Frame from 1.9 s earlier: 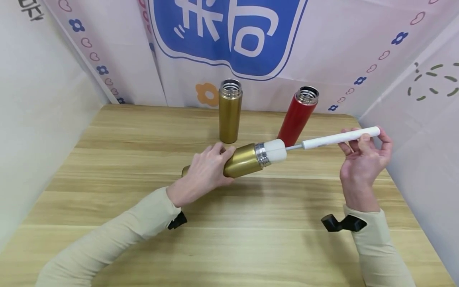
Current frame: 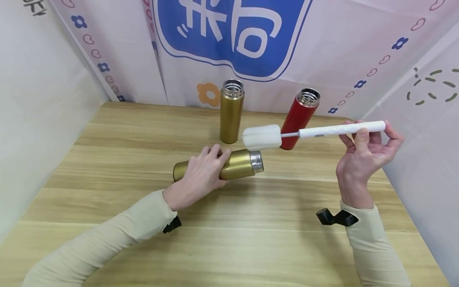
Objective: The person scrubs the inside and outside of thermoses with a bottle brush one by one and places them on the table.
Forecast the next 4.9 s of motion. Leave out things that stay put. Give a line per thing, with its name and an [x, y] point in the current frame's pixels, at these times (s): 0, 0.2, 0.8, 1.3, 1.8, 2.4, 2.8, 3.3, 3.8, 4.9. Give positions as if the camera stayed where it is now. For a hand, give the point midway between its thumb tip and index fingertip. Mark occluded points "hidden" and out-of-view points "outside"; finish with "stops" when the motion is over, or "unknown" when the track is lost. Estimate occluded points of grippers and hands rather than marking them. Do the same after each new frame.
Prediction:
gold thermos: [219, 167] [219, 166] [220, 165] [222, 164] [224, 161] [225, 157] [226, 156] [227, 159] [233, 164] [234, 161]
white sponge bottle brush: [310, 132] [311, 133] [312, 133] [317, 133] [328, 131] [329, 138] [326, 142] [322, 137] [305, 136] [288, 155]
left hand: [223, 167] [223, 166] [224, 166] [225, 164] [225, 161] [225, 158] [224, 156] [225, 154] [229, 152] [224, 149]
right hand: [365, 124] [365, 124] [365, 125] [371, 125] [386, 122] [391, 121] [386, 120] [372, 124] [338, 137] [320, 147]

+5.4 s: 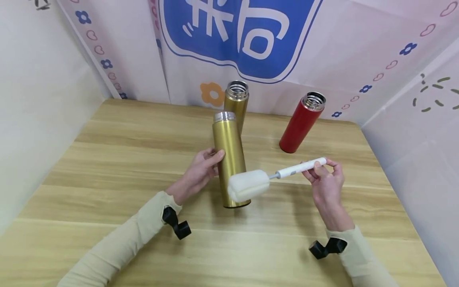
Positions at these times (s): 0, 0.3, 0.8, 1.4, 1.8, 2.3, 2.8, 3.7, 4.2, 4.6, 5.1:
gold thermos: [230, 161] [227, 159] [224, 162] [228, 162] [234, 166] [235, 169] [236, 171] [235, 168] [230, 162] [224, 160] [221, 158]
white sponge bottle brush: [283, 174] [282, 177] [281, 180] [280, 179] [281, 166] [283, 149] [287, 137] [283, 148] [279, 166] [277, 177] [274, 177]
left hand: [221, 149] [216, 149] [215, 151] [220, 154] [225, 158] [227, 162] [226, 162] [227, 158] [219, 153] [213, 150] [217, 152]
right hand: [313, 160] [313, 163] [311, 165] [311, 167] [313, 159] [314, 149] [319, 142] [313, 149] [308, 158] [305, 164] [302, 165]

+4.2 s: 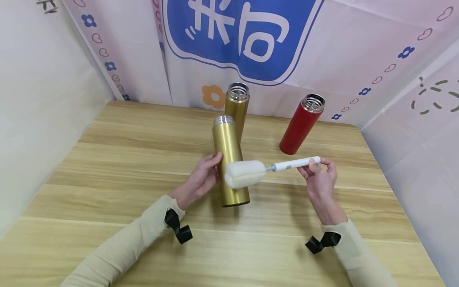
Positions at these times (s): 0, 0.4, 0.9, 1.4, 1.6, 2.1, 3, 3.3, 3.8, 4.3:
white sponge bottle brush: [279, 167] [277, 178] [274, 177] [275, 172] [276, 166] [281, 142] [280, 143] [279, 156] [276, 178] [271, 183]
left hand: [220, 153] [214, 150] [218, 152] [222, 156] [221, 157] [225, 160] [230, 162] [224, 159] [219, 154] [219, 153]
right hand: [308, 159] [305, 164] [301, 165] [304, 164] [304, 161] [310, 147] [309, 147] [306, 154] [301, 168] [298, 170]

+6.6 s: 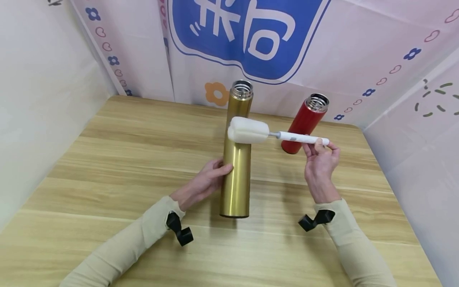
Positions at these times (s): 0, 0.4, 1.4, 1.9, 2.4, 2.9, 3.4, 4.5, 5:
gold thermos: [237, 170] [236, 167] [227, 162] [224, 159] [228, 160] [231, 164] [232, 168] [235, 169] [232, 164]
white sponge bottle brush: [283, 136] [282, 144] [276, 179] [274, 184] [275, 174] [277, 152] [278, 142] [285, 136] [278, 152]
left hand: [231, 161] [228, 158] [220, 154] [218, 152] [219, 154] [222, 157] [226, 159] [229, 162] [224, 159]
right hand: [315, 140] [315, 143] [305, 167] [303, 169] [303, 167] [305, 154] [307, 147] [315, 145] [308, 153]

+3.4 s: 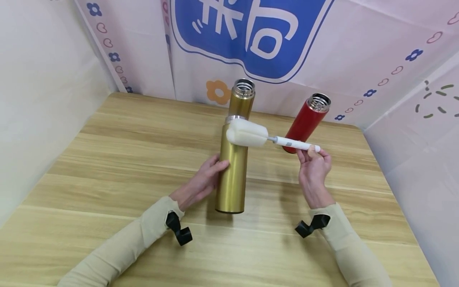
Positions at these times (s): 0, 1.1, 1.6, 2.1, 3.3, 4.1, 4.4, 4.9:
gold thermos: [233, 167] [236, 168] [233, 163] [230, 160] [207, 130] [191, 108] [191, 107] [192, 105]
white sponge bottle brush: [279, 141] [286, 135] [279, 151] [278, 162] [283, 184] [286, 189] [287, 187] [291, 185]
left hand: [227, 157] [230, 161] [225, 158] [222, 153] [201, 126] [186, 107] [185, 105] [184, 103]
right hand: [308, 147] [316, 144] [309, 153] [306, 158] [309, 168] [309, 171] [312, 172] [317, 174]

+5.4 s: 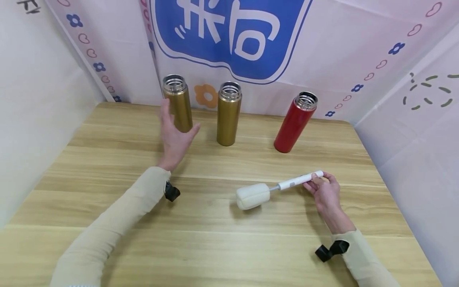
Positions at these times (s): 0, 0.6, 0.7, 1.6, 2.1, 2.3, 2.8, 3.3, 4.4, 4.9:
gold thermos: [228, 116] [228, 116] [228, 116] [224, 125] [223, 147] [224, 151] [221, 156] [222, 159] [228, 162] [245, 165]
white sponge bottle brush: [283, 186] [287, 187] [288, 186] [293, 182] [300, 166] [310, 153] [313, 145] [314, 148] [292, 151] [286, 155]
left hand: [179, 111] [211, 118] [216, 118] [219, 127] [217, 149] [219, 153] [220, 157] [223, 160] [228, 163] [244, 166]
right hand: [310, 173] [314, 174] [315, 174] [322, 171] [331, 161] [343, 151] [358, 142] [361, 141] [338, 140] [305, 148]

